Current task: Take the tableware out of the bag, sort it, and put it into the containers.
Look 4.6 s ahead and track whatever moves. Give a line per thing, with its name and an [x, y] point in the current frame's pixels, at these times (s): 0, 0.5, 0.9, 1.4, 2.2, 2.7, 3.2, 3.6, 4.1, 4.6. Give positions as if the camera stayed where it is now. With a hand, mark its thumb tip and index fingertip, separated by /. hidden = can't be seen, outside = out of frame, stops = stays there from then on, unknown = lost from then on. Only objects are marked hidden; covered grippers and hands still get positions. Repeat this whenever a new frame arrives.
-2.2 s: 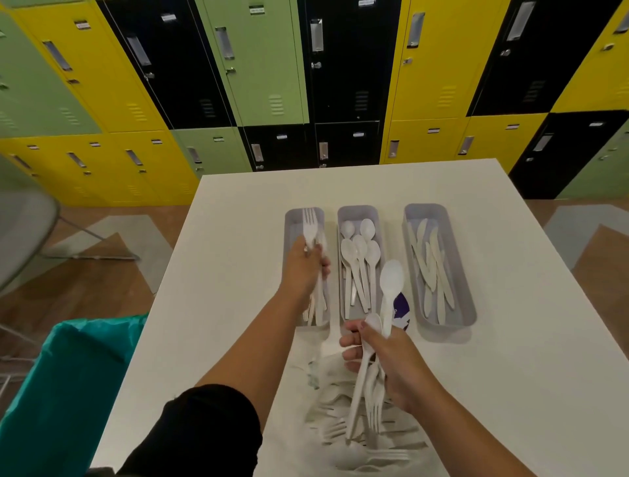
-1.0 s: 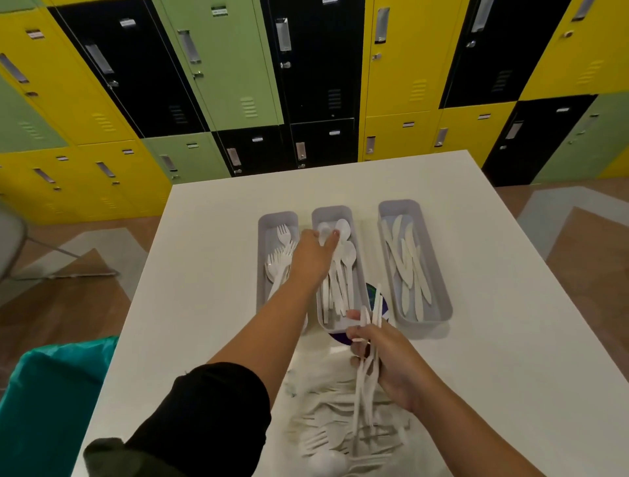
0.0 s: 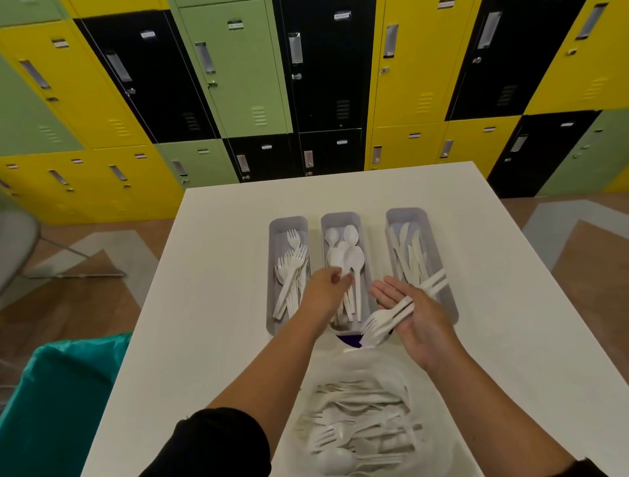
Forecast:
translucent plastic bag: [366, 415] [366, 415] [366, 415] [366, 415] [360, 470] [358, 467] [350, 466] [352, 464] stops
small bunch of white cutlery: [403, 309] [400, 292] [340, 311] [291, 275] hidden hidden hidden hidden hidden hidden
bunch of white forks and spoons: hidden hidden hidden hidden hidden [353, 437] [339, 446] [340, 444] [338, 442] [357, 426]
left hand: [349, 274]/[347, 279] [370, 259]/[393, 308] [353, 278]/[364, 294] [292, 252]/[297, 262] [338, 415]/[344, 399] [316, 457]/[337, 425] outside/[323, 387] outside/[307, 377] [320, 457]/[324, 400] [304, 462]/[305, 389]
right hand: [396, 283]/[380, 278] [398, 263]/[377, 270] [351, 315]/[336, 302] [340, 332]/[325, 322] [354, 411]/[346, 401] [357, 470]/[347, 396] [360, 470]/[352, 406] [362, 471]/[352, 417] [354, 469]/[354, 423] [360, 468]/[352, 409]

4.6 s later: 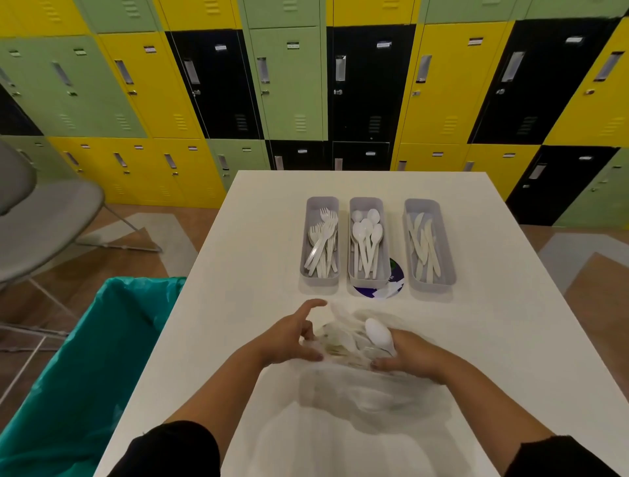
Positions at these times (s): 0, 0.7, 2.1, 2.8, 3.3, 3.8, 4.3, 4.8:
translucent plastic bag: [362, 372] [374, 382] [366, 337] stops
bunch of white forks and spoons: [366, 339] [385, 309] [398, 249] [384, 248] [380, 252] [390, 251] [390, 250] [385, 249]
few white plastic forks: hidden hidden hidden [356, 235] [353, 243] [330, 229] [327, 241] [325, 234]
left hand: [323, 357]/[328, 309] [357, 324]/[341, 309] [396, 264]/[386, 267] [360, 241]/[370, 249] [366, 244]/[365, 253] [325, 237]/[330, 242] [313, 240]/[315, 249] [357, 220]/[349, 220]
right hand: [366, 364]/[363, 331] [366, 315]/[365, 322] [388, 239]/[379, 244] [379, 240]/[372, 232] [372, 248]/[366, 240] [383, 245]/[376, 241] [382, 244]/[377, 240] [377, 241]/[370, 238]

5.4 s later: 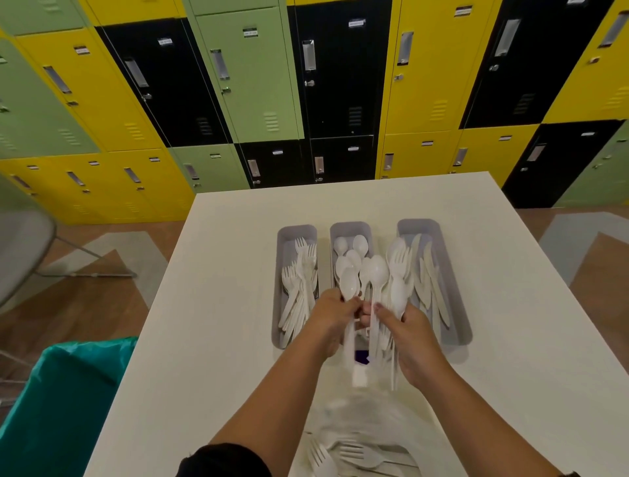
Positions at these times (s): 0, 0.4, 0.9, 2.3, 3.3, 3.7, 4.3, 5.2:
bunch of white forks and spoons: [388, 310] [396, 299] [401, 302] [361, 308] [374, 317] [371, 319] [403, 331] [377, 349]
few white plastic spoons: [350, 310] [368, 294] [360, 281] hidden hidden hidden hidden hidden
few white plastic forks: hidden hidden hidden [341, 283] [296, 271] [294, 281] [294, 281] hidden
white plastic spoon: hidden hidden hidden hidden [368, 292] [361, 292] [355, 283] [351, 294]
white plastic fork: hidden hidden hidden hidden [383, 307] [377, 307] [407, 314] [299, 272]
left hand: [358, 296]/[364, 301] [379, 286]/[377, 290] [357, 277]/[356, 273] [354, 281]/[349, 291] [291, 264]/[301, 259] [351, 281]/[352, 300] [355, 270]/[348, 278] [298, 260]/[301, 266]
right hand: [374, 304]/[369, 295] [374, 298]/[374, 296] [384, 300]/[376, 300] [350, 316]/[341, 322] [362, 309]/[351, 319] [359, 305]/[345, 309] [391, 309]/[375, 319] [353, 324]/[350, 337]

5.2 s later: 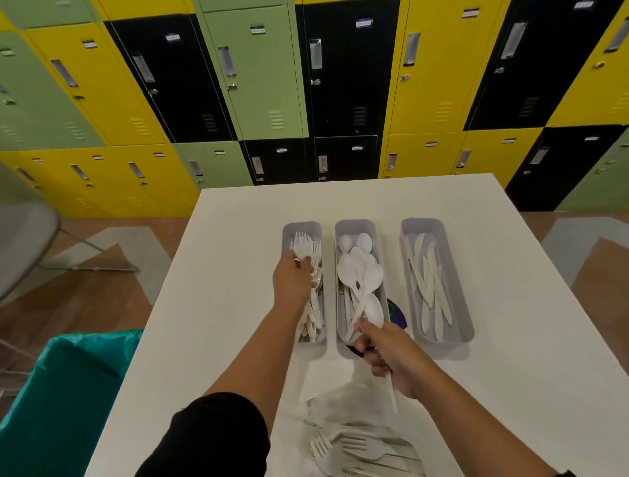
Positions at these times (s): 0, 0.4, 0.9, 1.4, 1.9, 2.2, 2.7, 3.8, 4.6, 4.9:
translucent plastic bag: [362, 431] [362, 431] [362, 431] outside outside outside outside outside stops
bunch of white forks and spoons: [381, 344] [373, 310] hidden hidden hidden hidden hidden hidden hidden hidden
white plastic fork: [305, 268] [298, 277] [291, 282] hidden hidden hidden hidden hidden hidden hidden
large bunch of white cutlery, mostly knives: hidden hidden [369, 453] [369, 453] [355, 436] [351, 430] [351, 434] [374, 412] [375, 406] [377, 406]
left hand: [304, 255]/[307, 262] [325, 276]/[308, 253] [338, 312]/[337, 295] [342, 467]/[347, 432] outside/[333, 401] outside/[316, 387] outside/[318, 395] [344, 415]/[345, 416] [373, 403]/[368, 389] [371, 407]/[371, 388]
right hand: [357, 319]/[354, 332] [358, 288]/[353, 300] [358, 303]/[349, 294] [358, 464]/[351, 436] outside/[361, 416] [380, 475]/[361, 421] outside/[366, 431] outside/[358, 419] [368, 441]/[350, 402] [358, 474]/[352, 404]

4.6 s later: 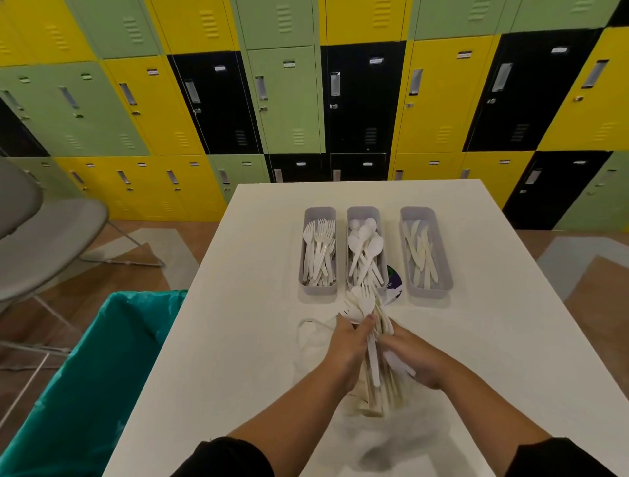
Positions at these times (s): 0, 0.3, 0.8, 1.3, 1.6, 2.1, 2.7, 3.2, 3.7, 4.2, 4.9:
translucent plastic bag: [371, 408] [371, 408] [371, 408] [382, 390] [370, 388] stops
large bunch of white cutlery, mostly knives: [374, 339] [375, 341] [409, 292] [441, 271] [438, 276] [429, 288] [378, 280] [370, 283] [373, 286] [380, 285] [427, 287]
white plastic fork: hidden hidden hidden hidden [441, 247] [420, 257] [323, 243] [313, 239] hidden hidden hidden
white plastic fork: hidden hidden hidden hidden hidden hidden [368, 252] [356, 253] [322, 241] [322, 252] [322, 252]
white plastic spoon: hidden hidden hidden hidden hidden hidden hidden hidden hidden [374, 249] [431, 246]
white plastic knife: hidden hidden hidden hidden hidden hidden hidden hidden hidden [364, 263] [390, 261]
left hand: [371, 314]/[368, 312] [369, 320]/[370, 313] [405, 291]/[414, 295] [437, 367]/[449, 363] [402, 301]/[404, 300] [418, 249]/[414, 261] [327, 239]/[320, 235] [350, 234]/[352, 242] [327, 224]/[317, 212] [371, 249]/[373, 258] [401, 253]/[401, 258]
right hand: [366, 334]/[354, 312] [358, 354]/[356, 315] [394, 283]/[391, 274] [433, 249]/[430, 247] [428, 259]/[425, 260] [417, 264]/[413, 263] [363, 255]/[368, 248] [351, 255]/[354, 249] [354, 257]/[357, 255] [364, 255]/[368, 249] [418, 256]/[413, 253]

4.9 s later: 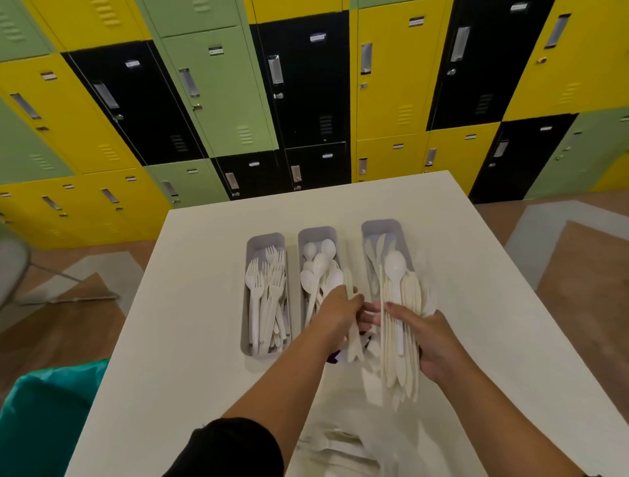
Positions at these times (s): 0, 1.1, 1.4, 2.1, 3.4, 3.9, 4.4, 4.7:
large bunch of white cutlery, mostly knives: [401, 327] [390, 325] [390, 324] [407, 326] [410, 314] [418, 305] [434, 312] [432, 309]
white plastic spoon: [397, 293] [312, 254] [316, 282] [316, 297] stops
white plastic knife: [351, 310] [353, 272] [353, 272] [374, 273] hidden hidden hidden hidden
bunch of white plastic knives: hidden hidden hidden hidden [394, 302] [399, 291] [387, 280] [394, 281]
left hand: [363, 297]/[364, 301] [320, 240]/[317, 244] [319, 269]/[309, 261] [340, 271]/[346, 271] [406, 297]/[414, 302] [412, 290]/[415, 285] [386, 276]/[384, 271] [398, 272]/[384, 261]
right hand: [383, 307]/[376, 303] [360, 310]/[363, 308] [364, 309]/[366, 304] [387, 314]/[389, 310] [403, 294]/[398, 288] [406, 282]/[409, 275] [417, 284]/[414, 279] [419, 277]/[414, 276]

